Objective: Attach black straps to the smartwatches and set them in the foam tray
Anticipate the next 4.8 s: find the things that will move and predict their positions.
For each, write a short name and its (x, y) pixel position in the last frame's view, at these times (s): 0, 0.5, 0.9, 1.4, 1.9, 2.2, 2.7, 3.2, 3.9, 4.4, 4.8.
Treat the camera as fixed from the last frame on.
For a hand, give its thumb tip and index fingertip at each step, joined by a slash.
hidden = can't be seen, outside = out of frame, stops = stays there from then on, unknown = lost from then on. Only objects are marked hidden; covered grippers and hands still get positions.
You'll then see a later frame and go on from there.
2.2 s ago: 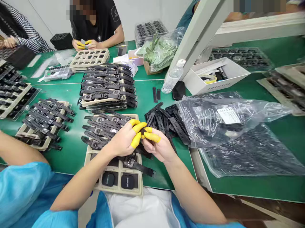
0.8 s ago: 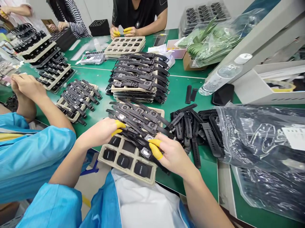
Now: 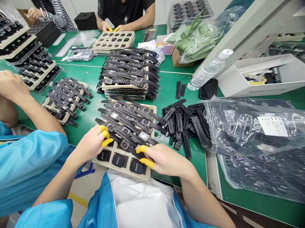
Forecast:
black square smartwatch: (110, 142) (110, 142) (107, 140) (119, 133) (157, 111) (157, 114) (158, 116) (160, 119) (162, 122) stops
black two-piece watch strap: hidden (174, 122) (171, 117) (191, 118) (173, 128) (165, 133) (165, 131) (164, 130) (167, 131) stops
left hand: (110, 139)/(108, 140) (103, 145)/(104, 144) (104, 143)/(101, 145) (117, 134)/(120, 134) (157, 116)/(161, 108) (155, 117)/(161, 112) (155, 120)/(165, 113) (152, 121)/(167, 115) (157, 124)/(166, 119) (156, 125)/(163, 119) (158, 129)/(163, 119)
right hand: (141, 159)/(143, 160) (172, 123)/(165, 116) (166, 127)/(159, 121) (193, 114)/(195, 112) (178, 116)/(167, 122) (161, 122)/(159, 126) (165, 121)/(162, 134) (160, 124)/(158, 129) (166, 124)/(162, 128) stops

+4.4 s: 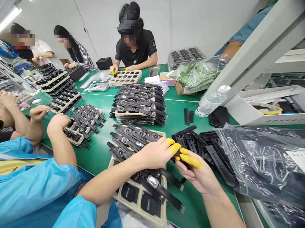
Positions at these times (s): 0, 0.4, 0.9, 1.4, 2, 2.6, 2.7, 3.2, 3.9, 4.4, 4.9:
black square smartwatch: (176, 154) (175, 152) (175, 154) (174, 155) (174, 152) (139, 122) (145, 124) (172, 152) stops
black two-piece watch strap: (184, 162) (183, 163) (184, 164) (183, 164) (183, 163) (161, 142) (164, 146) (179, 165) (180, 163) stops
left hand: (169, 154)/(176, 148) (170, 158)/(175, 148) (174, 161)/(176, 149) (173, 160)/(172, 151) (174, 158)/(177, 147) (149, 121)/(143, 120) (155, 124)/(150, 122) (166, 152)/(181, 147) (167, 151)/(179, 146) (173, 156)/(182, 146) (172, 155)/(181, 148)

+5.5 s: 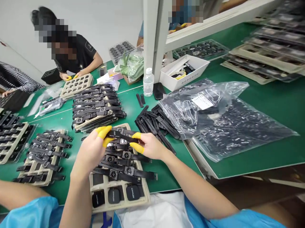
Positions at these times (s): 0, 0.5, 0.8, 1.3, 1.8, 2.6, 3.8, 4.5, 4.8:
black square smartwatch: (113, 133) (88, 160) (91, 183) (96, 179) (95, 181) stops
black square smartwatch: (133, 193) (133, 193) (133, 193) (133, 193) (135, 194) (128, 164) (135, 136) (136, 137) (136, 139)
black two-piece watch strap: (128, 138) (98, 165) (101, 186) (108, 183) stops
black two-piece watch strap: hidden (160, 119) (161, 122) (160, 120) (161, 116) (149, 127) (139, 144) stops
left hand: (107, 137)/(111, 126) (77, 165)/(86, 158) (86, 184)/(93, 183) (86, 176)/(86, 175) (128, 200)/(128, 193) (125, 169)/(124, 166) (130, 140)/(135, 131) (134, 143)/(135, 134) (133, 143)/(134, 138)
right hand: (130, 144)/(129, 141) (158, 123)/(160, 116) (158, 126)/(160, 119) (158, 124)/(159, 117) (157, 120)/(159, 111) (144, 131)/(144, 122) (134, 137)/(137, 143) (135, 136)/(141, 143) (134, 137)/(140, 144)

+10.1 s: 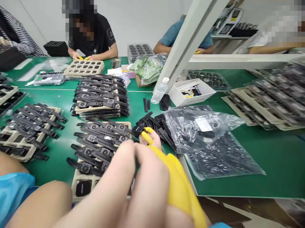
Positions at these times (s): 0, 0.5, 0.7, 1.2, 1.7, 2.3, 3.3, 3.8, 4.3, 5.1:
black square smartwatch: hidden hidden hidden (141, 134) (128, 133) (132, 136) (134, 138) (134, 139) (142, 138) (112, 154)
black two-piece watch strap: hidden hidden hidden (146, 143) (140, 145) (138, 148) (140, 145) (139, 146) (146, 150) (123, 156)

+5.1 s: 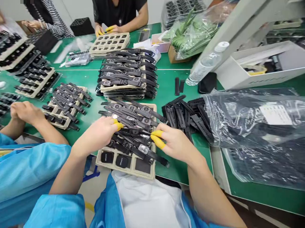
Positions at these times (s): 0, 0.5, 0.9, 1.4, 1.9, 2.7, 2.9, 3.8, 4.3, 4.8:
black square smartwatch: (134, 132) (143, 164) stops
black square smartwatch: (122, 161) (122, 161) (122, 161) (122, 160) (128, 129) (167, 107) (168, 107) stops
black two-piece watch strap: (147, 135) (158, 173) (159, 175) stops
black two-piece watch strap: hidden hidden hidden (182, 113) (186, 125) (175, 107) (176, 106) (174, 108) stops
left hand: (111, 129)/(119, 131) (128, 157)/(131, 158) (122, 160)/(122, 163) (117, 163)/(118, 167) (128, 132)/(132, 126) (158, 110)/(174, 102) (160, 110)/(176, 104) (166, 113)/(172, 106) (165, 113)/(170, 109) (163, 117)/(165, 111)
right hand: (155, 137)/(152, 140) (165, 178)/(167, 181) (175, 161)/(180, 162) (177, 108)/(181, 105) (179, 104)/(178, 103) (168, 111)/(166, 117) (170, 111)/(168, 119) (173, 108)/(171, 115) (171, 109)/(171, 117) (172, 108)/(173, 120)

